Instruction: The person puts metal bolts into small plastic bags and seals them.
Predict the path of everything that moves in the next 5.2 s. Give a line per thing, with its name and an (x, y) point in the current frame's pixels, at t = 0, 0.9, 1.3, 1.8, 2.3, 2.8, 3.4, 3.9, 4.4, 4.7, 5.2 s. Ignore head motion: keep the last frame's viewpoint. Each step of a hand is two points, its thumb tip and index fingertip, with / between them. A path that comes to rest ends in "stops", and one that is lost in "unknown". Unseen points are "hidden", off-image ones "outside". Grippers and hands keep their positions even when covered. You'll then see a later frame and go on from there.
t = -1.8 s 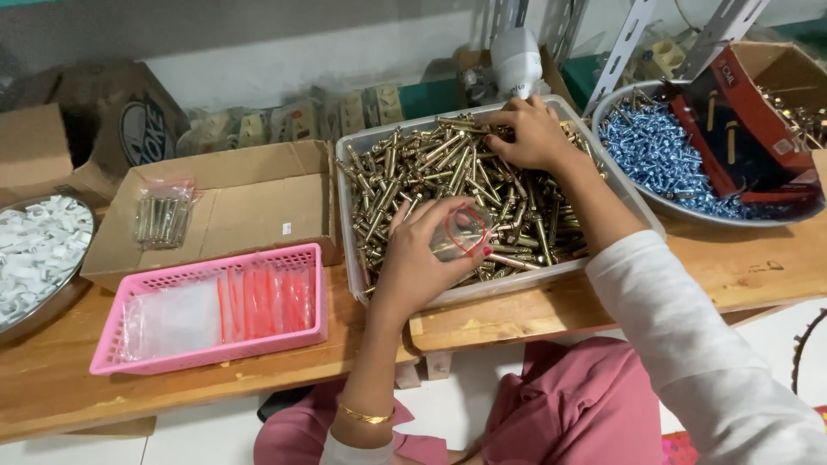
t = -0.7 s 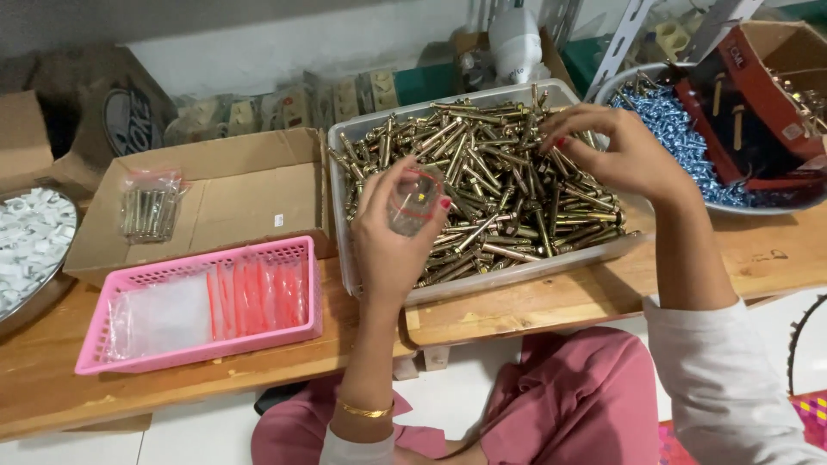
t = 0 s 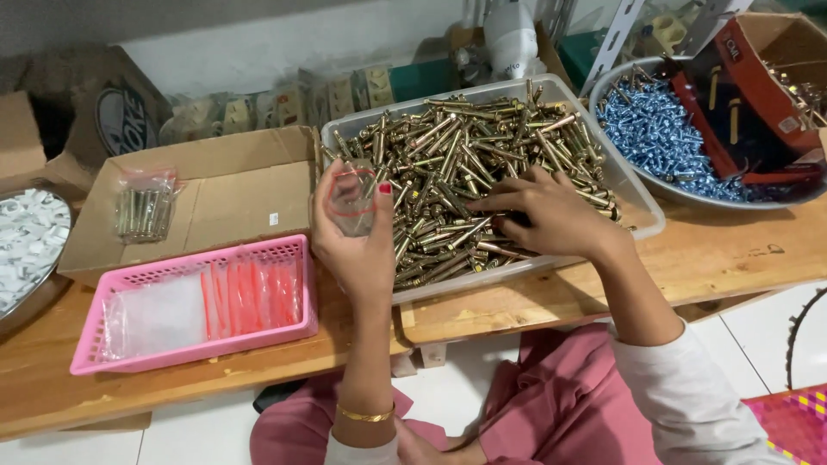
clear zip bag with red seal: (351, 203) (387, 206) (372, 207) (372, 208) (363, 206) (367, 210) (322, 224) (305, 235) (296, 233) (302, 213) (390, 208)
brass-colored metal bolt: hidden hidden hidden hidden (436, 165) (446, 175) (459, 197) hidden hidden hidden hidden
left hand: (387, 184)/(337, 163) (423, 197)/(382, 165) (409, 194)/(368, 164) (407, 195)/(368, 164) (399, 195)/(355, 163) (402, 200)/(363, 163) (339, 199)/(297, 174) (288, 208)/(264, 200) (277, 221)/(243, 199) (291, 187)/(250, 170) (433, 199)/(389, 162)
right hand: (501, 228)/(482, 215) (498, 192)/(481, 187) (473, 175)/(472, 174) (435, 205)/(424, 197) (454, 145)/(444, 145) (456, 135)/(443, 144) (447, 165)/(448, 164) (440, 164)/(442, 160) (458, 145)/(449, 142) (507, 121)/(490, 129) (630, 191)/(607, 192)

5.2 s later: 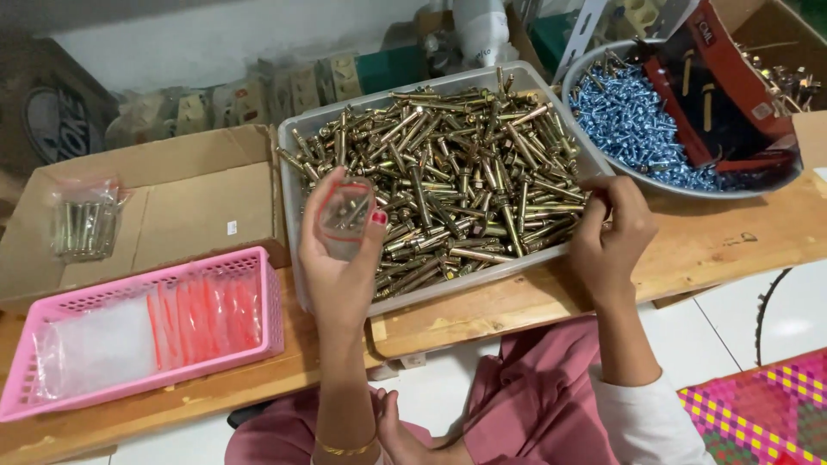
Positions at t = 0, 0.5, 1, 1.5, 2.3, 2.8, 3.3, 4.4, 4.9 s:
clear zip bag with red seal: (344, 220) (344, 222) (346, 223) (343, 224) (353, 231) (352, 233) (368, 229) (381, 245) (391, 241)
brass-colored metal bolt: hidden hidden hidden (542, 210) (572, 196) (554, 203) (537, 205) (392, 207) hidden
left hand: (389, 210)/(342, 167) (385, 212)/(339, 171) (384, 215)/(339, 174) (382, 216)/(338, 176) (395, 231)/(345, 182) (394, 232)/(344, 184) (412, 239)/(373, 178) (391, 220)/(408, 185) (393, 207)/(422, 164)
right hand: (600, 189)/(577, 189) (583, 218)/(565, 176) (572, 225)/(547, 192) (556, 228)/(562, 219) (593, 214)/(580, 189) (566, 219)/(550, 190) (568, 211)/(553, 199) (418, 205)/(399, 199) (414, 215)/(455, 219)

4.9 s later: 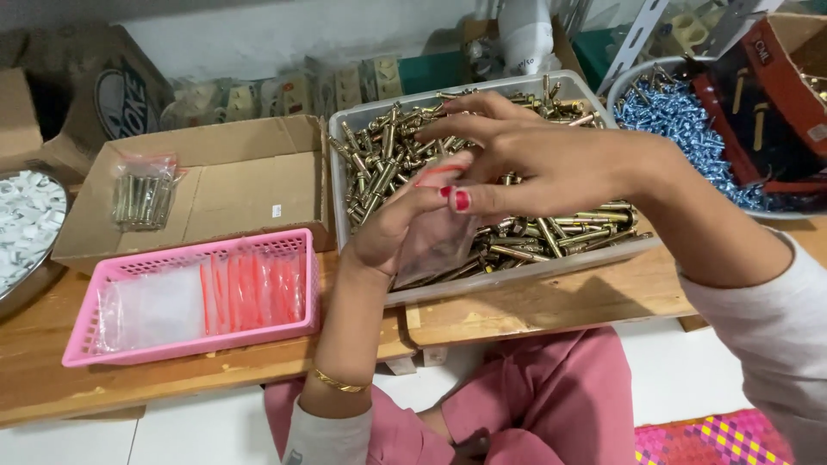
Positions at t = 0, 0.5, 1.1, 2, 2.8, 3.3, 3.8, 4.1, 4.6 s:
clear zip bag with red seal: (435, 230) (450, 234) (472, 229) (467, 237) (458, 241) (458, 238) (457, 219) stops
brass-colored metal bolt: hidden hidden hidden (595, 155) (486, 206) hidden hidden hidden hidden
left hand: (442, 196)/(470, 157) (457, 221)/(520, 181) (514, 212)/(561, 184) (492, 216)/(534, 196) (486, 214)/(518, 196) (488, 208)/(526, 173) (474, 197)/(529, 144) (461, 199)/(530, 150) (465, 205)/(533, 158)
right hand: (467, 202)/(501, 212) (566, 118)/(541, 124) (558, 204)/(537, 189) (624, 134)/(674, 118) (508, 224)/(491, 208) (527, 219)/(524, 232) (560, 146)/(538, 146) (542, 225)/(541, 212) (547, 212)/(532, 195)

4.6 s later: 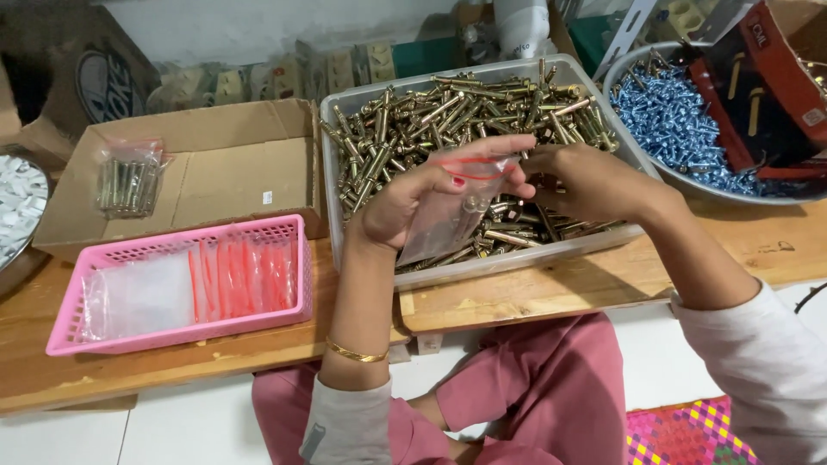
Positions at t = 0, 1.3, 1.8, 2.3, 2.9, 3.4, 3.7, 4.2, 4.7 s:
clear zip bag with red seal: (452, 207) (451, 229) (446, 224) (468, 101) (436, 157) (403, 164) (406, 164) (401, 142) (394, 167)
left hand: (460, 188)/(529, 141) (463, 211)/(523, 173) (455, 194)/(476, 150) (369, 126)/(461, 85) (383, 167)/(417, 141) (349, 179)/(382, 150) (350, 178)/(383, 151) (344, 142)/(381, 130) (337, 167)/(374, 153)
right hand: (542, 200)/(528, 182) (497, 185)/(468, 173) (492, 232)/(504, 202) (523, 54)/(521, 65) (498, 126)/(497, 128) (514, 133)/(499, 135) (512, 201)/(506, 176) (483, 205)/(491, 197) (484, 216)/(480, 198)

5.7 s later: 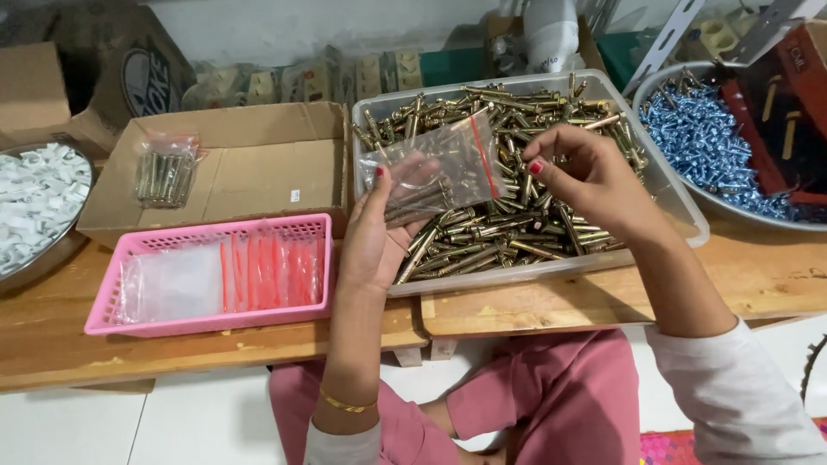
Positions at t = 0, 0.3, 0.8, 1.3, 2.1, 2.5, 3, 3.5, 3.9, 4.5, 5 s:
clear zip bag with red seal: (434, 169) (434, 170) (428, 167) (419, 167) (436, 164) (432, 162) (428, 159) (426, 160) (433, 162) (438, 164) (443, 133)
brass-colored metal bolt: (529, 182) (523, 155) (469, 152) (443, 166) hidden hidden hidden hidden hidden hidden hidden
left hand: (379, 166)/(416, 154) (378, 168)/(415, 156) (381, 170)/(411, 154) (369, 167)/(404, 150) (403, 175)/(418, 148) (427, 193)/(414, 143) (415, 189)/(402, 146) (383, 165)/(407, 146) (383, 168)/(410, 151) (390, 166)/(418, 149) (401, 136)/(428, 120)
right hand: (539, 169)/(531, 162) (534, 136)/(522, 136) (502, 147)/(490, 134) (461, 159)/(455, 158) (469, 191)/(453, 167) (459, 175)/(462, 175) (459, 165)/(449, 165) (476, 151)/(455, 155) (561, 166)/(534, 167) (555, 205)/(551, 195) (593, 126)/(592, 133)

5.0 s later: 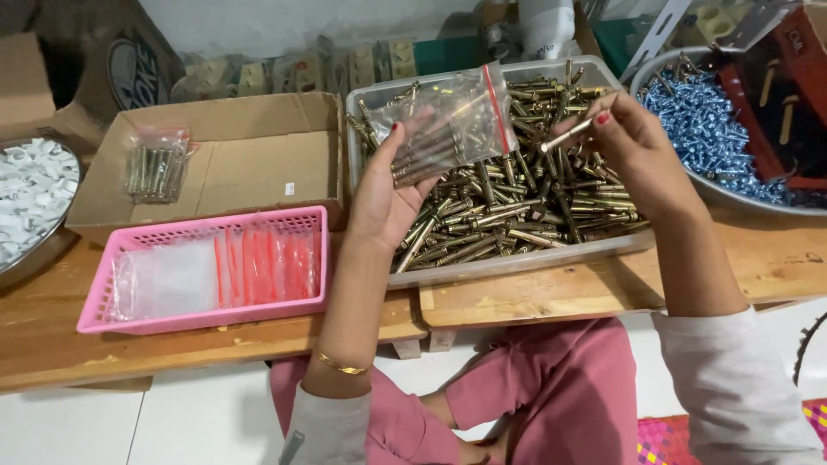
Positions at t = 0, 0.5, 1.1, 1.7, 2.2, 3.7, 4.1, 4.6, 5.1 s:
clear zip bag with red seal: (443, 124) (444, 139) (443, 138) (442, 142) (446, 139) (439, 135) (432, 133) (433, 135) (447, 141)
brass-colored metal bolt: (571, 133) (530, 122) (531, 100) (478, 126) (465, 133) hidden hidden hidden hidden
brass-colored metal bolt: hidden hidden hidden hidden hidden hidden hidden (531, 115) (485, 108)
left hand: (401, 128)/(428, 111) (401, 141)/(430, 123) (399, 141)/(428, 125) (403, 140)/(429, 124) (402, 138)/(425, 118) (392, 139)/(419, 124) (386, 138)/(411, 120) (387, 139)/(413, 121) (404, 145)/(428, 126)
right hand: (596, 117)/(595, 124) (542, 115)/(510, 116) (549, 99)/(555, 66) (485, 129)/(496, 108) (507, 123)/(474, 130) (530, 181)/(519, 170) (512, 206)/(511, 199) (549, 124)/(537, 126) (502, 123)/(513, 97)

